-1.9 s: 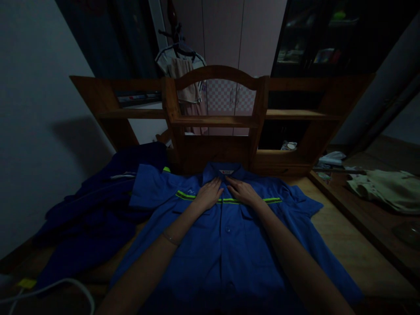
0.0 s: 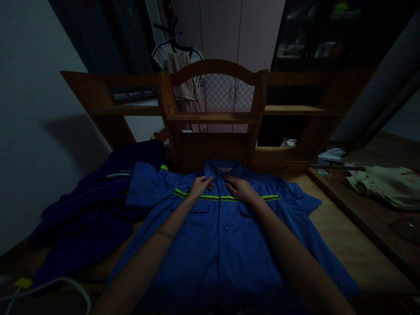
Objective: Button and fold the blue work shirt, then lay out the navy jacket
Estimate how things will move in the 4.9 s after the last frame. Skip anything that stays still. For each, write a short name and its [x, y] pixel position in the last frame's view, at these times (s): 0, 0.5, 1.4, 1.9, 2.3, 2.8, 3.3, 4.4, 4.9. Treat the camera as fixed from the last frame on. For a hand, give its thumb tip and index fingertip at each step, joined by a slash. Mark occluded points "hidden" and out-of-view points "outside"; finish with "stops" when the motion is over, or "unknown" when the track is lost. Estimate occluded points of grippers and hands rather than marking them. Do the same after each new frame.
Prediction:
left hand: [214, 177]/[212, 182] [214, 179]/[212, 182] [216, 180]/[219, 175] [218, 183]/[222, 174] [223, 189]/[224, 191] [215, 178]/[218, 181] [219, 187]/[224, 184] [218, 185]/[222, 176] [161, 180]/[155, 175]
right hand: [227, 185]/[224, 178] [225, 185]/[224, 177] [232, 178]/[230, 175] [238, 175]/[233, 171] [232, 175]/[230, 169] [229, 183]/[220, 179] [230, 182]/[222, 176] [249, 175]/[244, 168] [287, 189]/[296, 189]

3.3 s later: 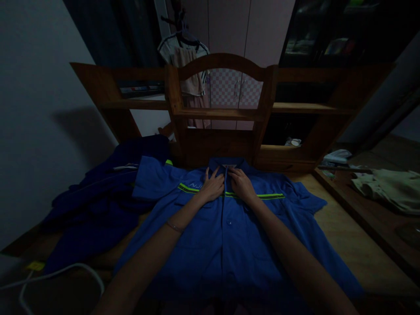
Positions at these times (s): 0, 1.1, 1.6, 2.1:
left hand: [223, 184]/[228, 180] [222, 182]/[226, 173] [166, 174]/[160, 169] [165, 171]/[164, 167]
right hand: [234, 179]/[226, 173] [254, 173]/[249, 166] [291, 188]/[301, 188] [323, 189]/[323, 178]

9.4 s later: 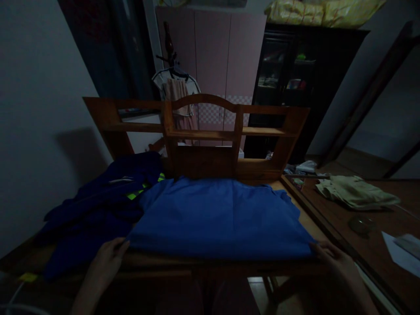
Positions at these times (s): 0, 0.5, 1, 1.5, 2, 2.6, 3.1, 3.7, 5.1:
blue work shirt with neon stripe: [222, 217] [219, 219] [216, 219] [183, 209] [178, 215] [179, 223] [181, 219] [179, 222] [175, 215]
left hand: [128, 238]/[129, 241] [233, 212]/[230, 198] [212, 238]/[213, 220] [226, 265]/[225, 249] [225, 269]/[221, 259] [161, 220]/[161, 198] [152, 194]/[151, 195] [177, 197]/[179, 189] [183, 249]/[178, 225]
right hand: [314, 244]/[313, 248] [296, 236]/[300, 243] [280, 198]/[282, 197] [150, 210]/[150, 209] [126, 244]/[133, 237] [186, 201]/[191, 188] unknown

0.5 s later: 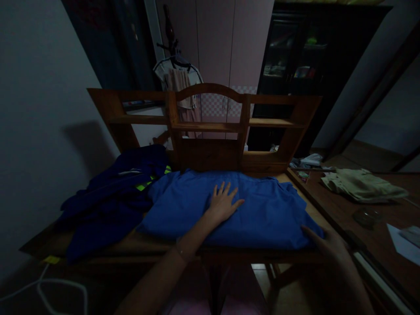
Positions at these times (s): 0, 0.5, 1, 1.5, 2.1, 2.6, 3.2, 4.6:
blue work shirt with neon stripe: [226, 210] [224, 209] [191, 200] [187, 205] [187, 213] [190, 210] [188, 212] [184, 205]
left hand: [241, 204]/[237, 190] [221, 228]/[221, 211] [234, 252]/[233, 237] [234, 255]/[229, 246] [171, 210]/[170, 189] [161, 185]/[160, 187] [185, 189]/[187, 181] [193, 237]/[187, 215]
right hand: [303, 227]/[306, 234] [289, 190]/[291, 189] [160, 200]/[160, 200] [139, 232]/[145, 225] [193, 193]/[198, 180] unknown

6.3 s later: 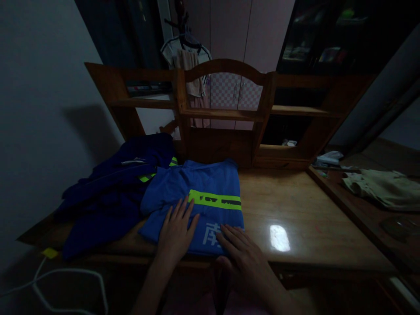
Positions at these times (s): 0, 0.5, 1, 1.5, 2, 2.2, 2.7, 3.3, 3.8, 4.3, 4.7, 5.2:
left hand: [198, 218]/[196, 201] [169, 232]/[171, 212] [165, 234]/[169, 214] [208, 235]/[203, 214] [208, 228]/[206, 207] stops
right hand: [226, 257]/[218, 234] [233, 258]/[223, 245] [239, 252]/[236, 259] [238, 251]/[240, 262] [238, 247]/[240, 259] stops

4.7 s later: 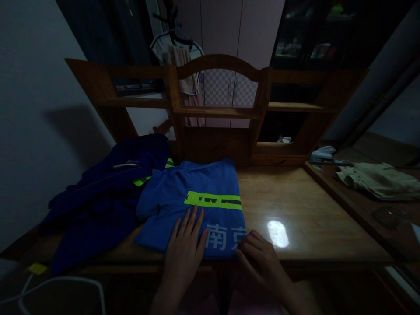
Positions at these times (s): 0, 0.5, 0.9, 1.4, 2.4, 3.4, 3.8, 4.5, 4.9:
blue work shirt with neon stripe: [194, 206] [193, 207] [193, 207] [196, 208] [213, 206] [316, 208] [309, 208] [317, 208] [316, 209]
right hand: [240, 251]/[243, 261] [239, 250]/[243, 262] [240, 230]/[241, 236] [226, 172]/[234, 174] [240, 175]/[244, 171] [317, 163]/[317, 154] [281, 176]/[288, 166] [275, 187]/[276, 172] [253, 190]/[252, 176]

